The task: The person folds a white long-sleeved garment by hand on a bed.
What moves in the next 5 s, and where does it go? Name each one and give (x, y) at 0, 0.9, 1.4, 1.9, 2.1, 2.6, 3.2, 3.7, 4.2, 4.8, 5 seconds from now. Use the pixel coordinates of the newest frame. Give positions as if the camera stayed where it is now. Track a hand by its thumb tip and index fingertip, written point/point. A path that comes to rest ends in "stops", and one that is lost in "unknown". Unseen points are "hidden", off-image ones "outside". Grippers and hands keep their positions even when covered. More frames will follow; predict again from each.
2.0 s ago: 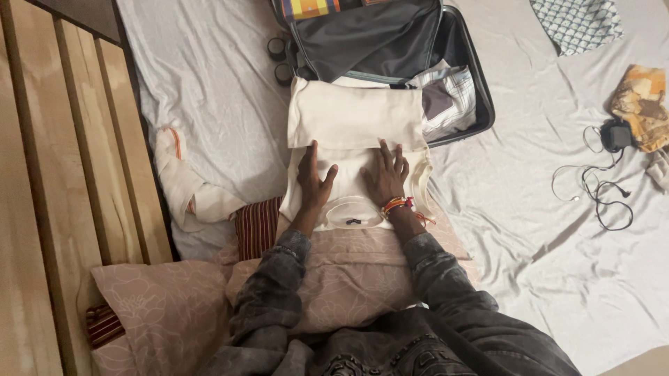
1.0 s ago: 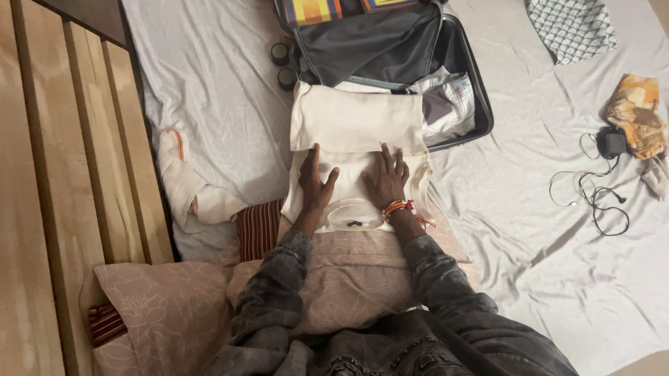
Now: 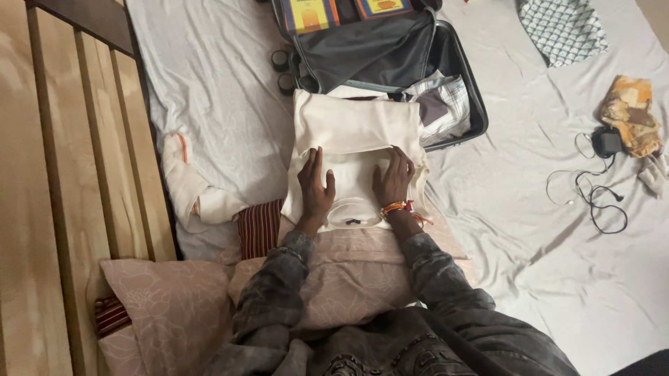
left hand: (331, 171)/(318, 148) (327, 176)/(317, 155) (328, 177)/(311, 154) (328, 175)/(309, 153) (328, 176)/(310, 154) (331, 174)/(311, 150) (304, 172)/(289, 169) (300, 169)/(289, 169) (298, 169)/(288, 167) (303, 166)/(289, 165) (305, 166)/(290, 163)
right hand: (377, 168)/(389, 147) (374, 169)/(387, 149) (372, 175)/(378, 154) (369, 175)/(381, 150) (368, 176)/(381, 151) (377, 168)/(390, 148) (386, 172)/(381, 167) stops

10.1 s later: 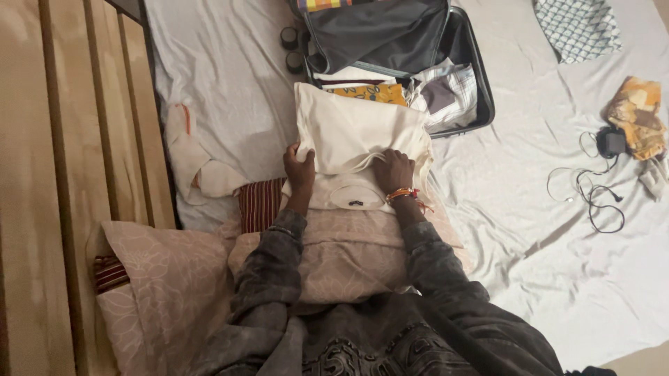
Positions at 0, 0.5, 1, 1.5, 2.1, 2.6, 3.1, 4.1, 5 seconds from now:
left hand: (312, 150)/(299, 143) (312, 151)/(299, 144) (312, 155)/(291, 143) (305, 150)/(298, 147) (294, 179)/(283, 171) (295, 178)/(290, 170) (291, 179)/(282, 178) (301, 177)/(283, 164) (320, 146)/(293, 132)
right hand: (376, 159)/(381, 156) (375, 161)/(381, 157) (376, 160)/(383, 158) (394, 152)/(394, 147) (391, 200)/(396, 186) (404, 210)/(400, 200) (407, 212)/(405, 204) (395, 187)/(402, 184) (406, 169)/(406, 159)

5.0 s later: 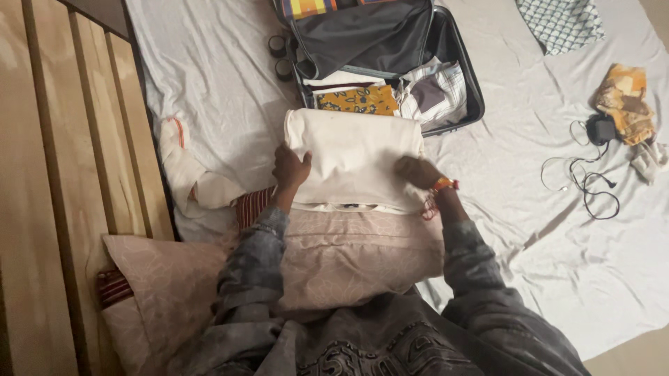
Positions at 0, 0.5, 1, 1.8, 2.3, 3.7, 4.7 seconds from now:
left hand: (311, 153)/(282, 140) (321, 143)/(298, 116) (325, 143)/(301, 118) (322, 142)/(299, 118) (328, 146)/(305, 119) (298, 114)/(287, 111) (291, 124)/(281, 118)
right hand: (397, 171)/(396, 161) (383, 137)/(399, 124) (407, 223)/(376, 196) (416, 221)/(407, 185) (418, 104)/(424, 70) (419, 114)/(422, 110) (404, 125)/(409, 120)

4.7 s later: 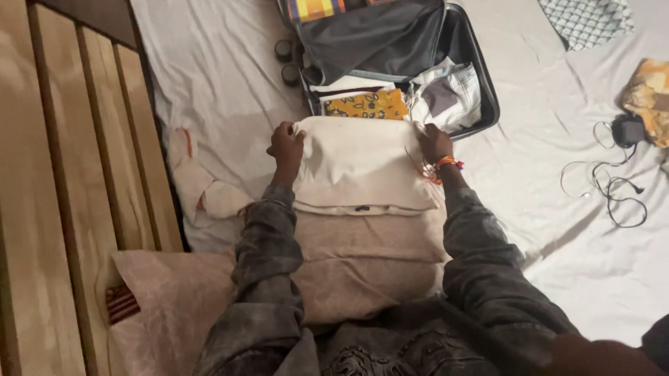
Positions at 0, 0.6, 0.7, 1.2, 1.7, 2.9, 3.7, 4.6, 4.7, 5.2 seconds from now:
left hand: (304, 134)/(294, 128) (301, 133)/(286, 132) (301, 133)/(286, 133) (309, 138)/(297, 138) (309, 140)/(298, 139) (302, 122)/(292, 120) (300, 115)/(293, 114) (297, 109)/(294, 112) (294, 109)/(290, 112) (286, 114)/(284, 124)
right hand: (418, 133)/(423, 128) (420, 128)/(429, 120) (418, 128)/(429, 116) (418, 143)/(428, 134) (411, 142)/(426, 134) (421, 122)/(425, 116) (416, 121)/(424, 116) (419, 122)/(425, 116) (417, 122)/(422, 115) (413, 119)/(416, 114)

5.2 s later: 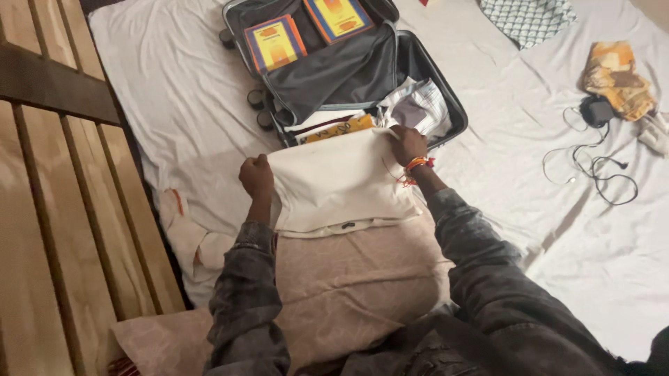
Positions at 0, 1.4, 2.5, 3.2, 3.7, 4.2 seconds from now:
white long-sleeved garment: (341, 183) (341, 177) (339, 164) (339, 163) (352, 171) (350, 168)
left hand: (263, 155)/(264, 165) (263, 146)/(263, 150) (260, 135)/(256, 129) (328, 216)/(299, 177) (318, 194)/(299, 199) (310, 199)/(308, 189)
right hand: (388, 136)/(390, 130) (389, 134)/(392, 131) (398, 117)/(402, 104) (366, 198)/(374, 163) (392, 198)/(416, 174) (398, 194)/(419, 185)

